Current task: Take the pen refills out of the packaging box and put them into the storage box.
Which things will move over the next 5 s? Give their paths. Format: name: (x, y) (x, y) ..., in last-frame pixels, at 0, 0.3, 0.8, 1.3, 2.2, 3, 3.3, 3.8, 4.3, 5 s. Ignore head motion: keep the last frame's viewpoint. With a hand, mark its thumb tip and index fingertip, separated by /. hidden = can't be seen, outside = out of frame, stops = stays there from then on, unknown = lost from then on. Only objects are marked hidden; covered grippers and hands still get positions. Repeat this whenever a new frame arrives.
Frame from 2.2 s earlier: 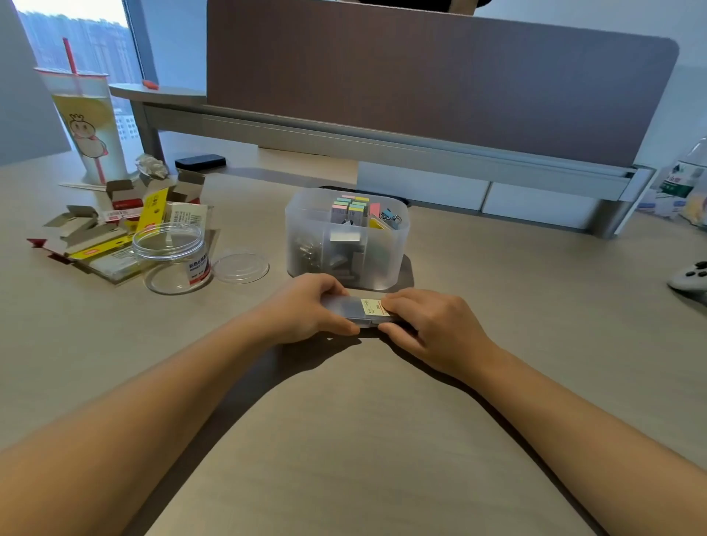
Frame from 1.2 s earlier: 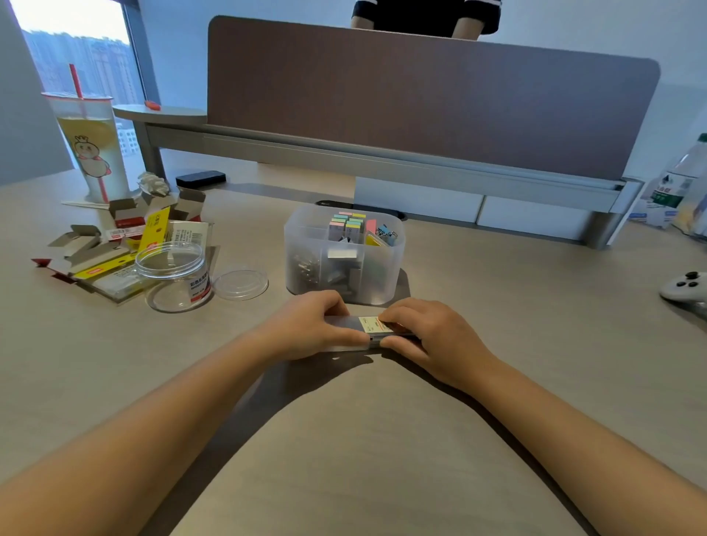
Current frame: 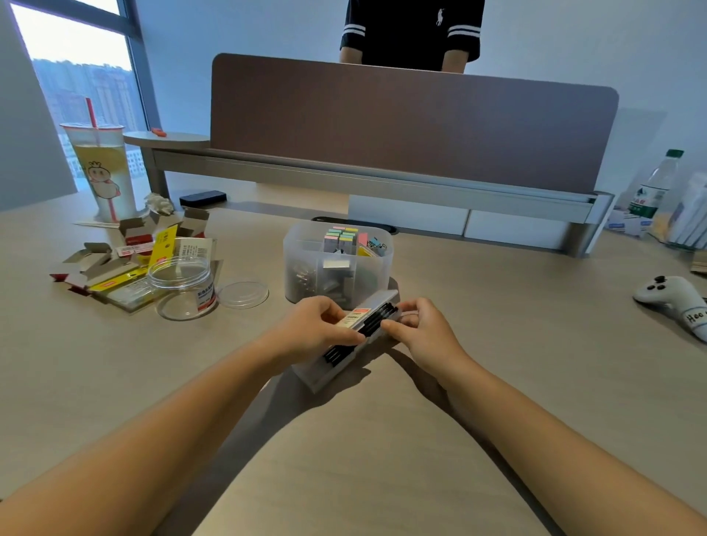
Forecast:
translucent hinged refill case: (347, 340) (352, 343) (344, 342) (343, 356) (352, 347) (349, 344) (348, 344) (351, 344) (352, 346) (346, 340)
bundle of black pen refills: (359, 334) (362, 330) (352, 333) (341, 340) (343, 330) (346, 330) (345, 332) (346, 330) (346, 329) (347, 321)
left hand: (366, 335)/(354, 323) (369, 329)/(358, 300) (338, 349)/(326, 259) (314, 324)/(317, 290) (321, 338)/(330, 297) (329, 343)/(330, 298) (328, 342)/(329, 298) (325, 343)/(332, 298) (322, 342)/(331, 304) (320, 342)/(327, 304)
right hand: (382, 316)/(391, 306) (377, 309)/(381, 287) (359, 303)/(356, 279) (330, 305)/(322, 296) (357, 313)/(350, 318) (346, 328)/(347, 311) (346, 330)/(342, 318) (346, 338)/(342, 333) (345, 343)/(346, 341) (341, 340)/(335, 327)

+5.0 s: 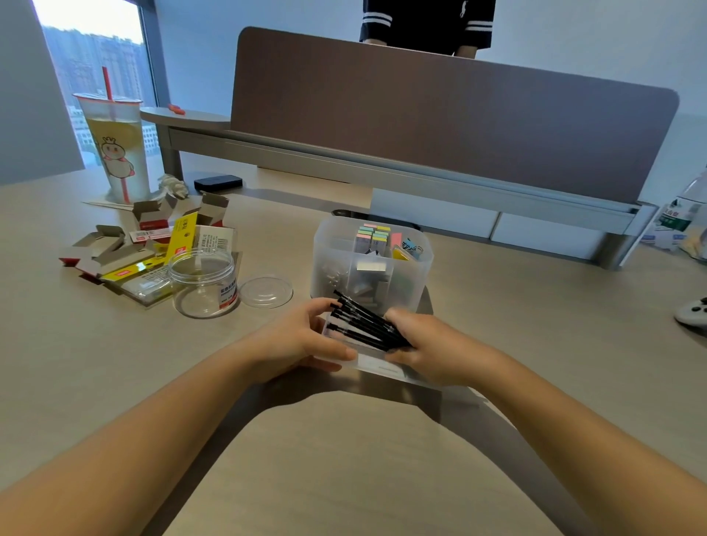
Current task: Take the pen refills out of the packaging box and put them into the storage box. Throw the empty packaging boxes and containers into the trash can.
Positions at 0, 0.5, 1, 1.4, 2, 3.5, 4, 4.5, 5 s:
translucent hinged refill case: (383, 354) (379, 353) (348, 335) (335, 339) (329, 340) (308, 320) (235, 360) outside outside
bundle of black pen refills: (381, 330) (384, 328) (444, 268) (450, 278) (435, 252) (338, 229) stops
clear round plastic jar: (204, 284) (204, 284) (204, 284) (204, 284) (204, 284) (204, 284) (204, 284) (210, 281) (102, 277)
left hand: (354, 353)/(363, 312) (351, 351)/(361, 310) (315, 332)/(323, 288) (309, 354)/(312, 295) (294, 340)/(304, 293) (278, 326)/(289, 289) (202, 303)/(192, 318) outside outside
right hand: (376, 351)/(368, 336) (373, 347)/(372, 346) (409, 259)/(416, 285) (419, 271)/(418, 299) (404, 249)/(401, 284) (346, 219)/(356, 190) (295, 330)/(297, 298) (175, 294)/(216, 237) (42, 315)/(93, 226)

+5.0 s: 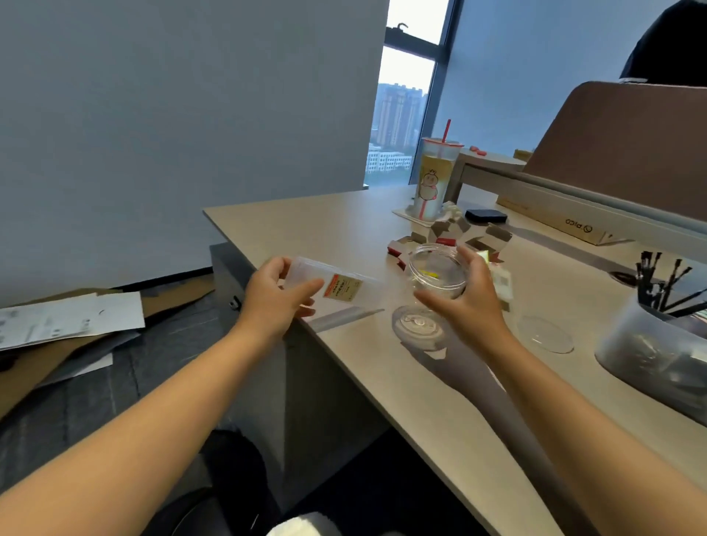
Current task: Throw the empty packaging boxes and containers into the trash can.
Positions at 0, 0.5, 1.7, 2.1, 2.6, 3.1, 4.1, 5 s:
translucent hinged refill case: (333, 287) (87, 349) outside stops
clear round plastic jar: (437, 275) (222, 326) (206, 516) stops
clear round plastic lid: (546, 334) (546, 334) (546, 334) (546, 334) (546, 334) (535, 323) (417, 298) (163, 397)
plastic packet with yellow header and barcode: (496, 279) (496, 279) (496, 279) (496, 279) (496, 279) (490, 276) (327, 263) (92, 411)
left hand: (318, 273)/(310, 269) (79, 343)/(56, 342) (138, 389)/(137, 371) (186, 299)/(186, 271) (402, 292)/(401, 268) (503, 302)/(492, 242) (360, 283)/(331, 265) (98, 417)/(87, 412)
right hand: (411, 290)/(450, 239) (162, 362)/(193, 291) (187, 384)/(192, 363) (234, 306)/(238, 278) (469, 314)/(473, 286) (513, 325)/(542, 294) (391, 307)/(416, 268) (156, 421)/(171, 370)

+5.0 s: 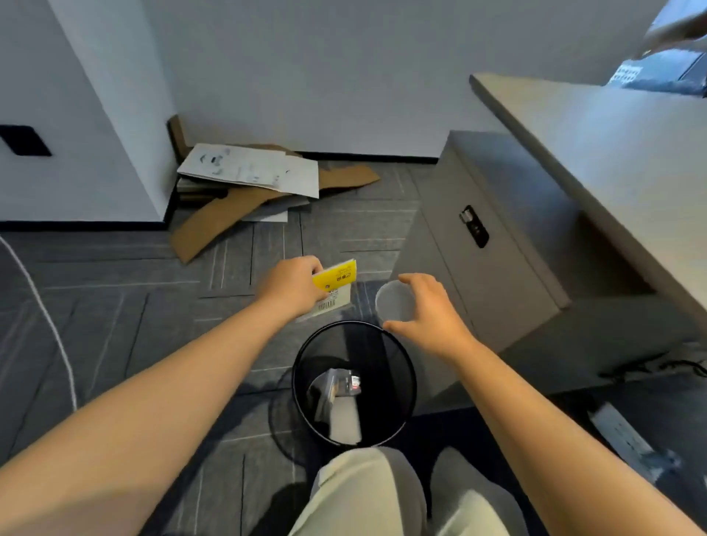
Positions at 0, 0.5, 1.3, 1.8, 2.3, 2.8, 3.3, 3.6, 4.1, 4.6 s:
plastic packet with yellow header and barcode: (330, 287) (350, 419) stops
small packet with yellow header: hidden hidden outside outside outside outside outside outside outside (701, 212)
left hand: (330, 293)/(322, 284) (329, 347)/(322, 337) (622, 221)/(613, 184) outside outside outside outside outside outside/(694, 202) (704, 239)/(631, 211)
right hand: (381, 322)/(398, 273) (367, 355)/(371, 333) outside outside outside outside outside outside outside outside

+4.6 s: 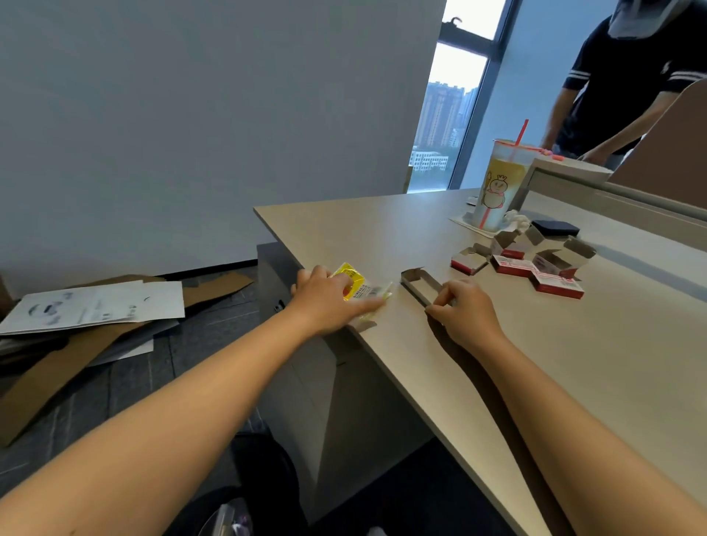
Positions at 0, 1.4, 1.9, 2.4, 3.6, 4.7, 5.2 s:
clear packet with yellow header: (362, 292) (160, 429) (215, 518) (214, 527) stops
small packet with yellow header: (355, 284) (172, 399) (224, 502) (216, 520) stops
long shallow cardboard box: (423, 287) (230, 386) outside outside hidden hidden hidden
small shallow red cardboard box: (471, 261) hidden hidden hidden (462, 264) (283, 282) (203, 442)
flat red and white box: (558, 286) hidden hidden hidden (556, 279) (362, 292) (230, 429)
left hand: (375, 296)/(350, 285) (115, 417)/(110, 414) (191, 472)/(185, 454) (188, 410)/(190, 399) (487, 279)/(456, 251) (279, 304)/(263, 278) (165, 474)/(155, 448)
right hand: (425, 303)/(431, 308) (215, 408)/(213, 376) (225, 474)/(229, 446) (233, 416)/(238, 402) (546, 294)/(555, 271) (360, 301)/(370, 265) (232, 438)/(233, 410)

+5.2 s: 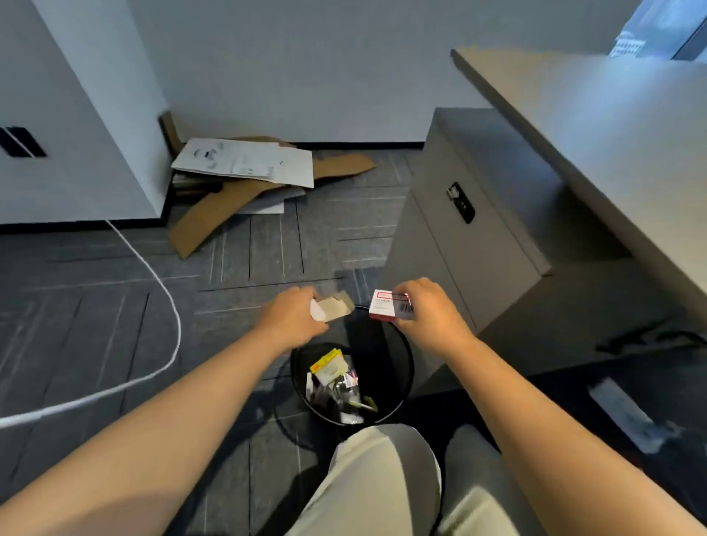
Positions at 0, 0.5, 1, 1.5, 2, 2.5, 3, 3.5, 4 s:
small shallow red cardboard box: (333, 306) (323, 404) (323, 404) hidden hidden hidden hidden hidden hidden
flat red and white box: (390, 306) (324, 367) hidden hidden hidden hidden hidden hidden hidden
flat red and white box: outside outside outside outside outside outside outside (436, 173) (336, 309)
red cardboard box with open flaps: outside outside outside outside outside outside outside (432, 115) (333, 280)
red cardboard box with open flaps: outside outside outside outside outside outside outside (546, 152) (400, 296)
left hand: (326, 325)/(316, 300) (335, 320)/(325, 305) (470, 198)/(463, 167) outside outside outside outside (450, 187)/(414, 143) (344, 318)/(328, 295)
right hand: (393, 315)/(394, 289) (385, 313)/(386, 299) (526, 218)/(518, 194) outside outside outside outside (530, 188)/(560, 145) (406, 316)/(408, 297)

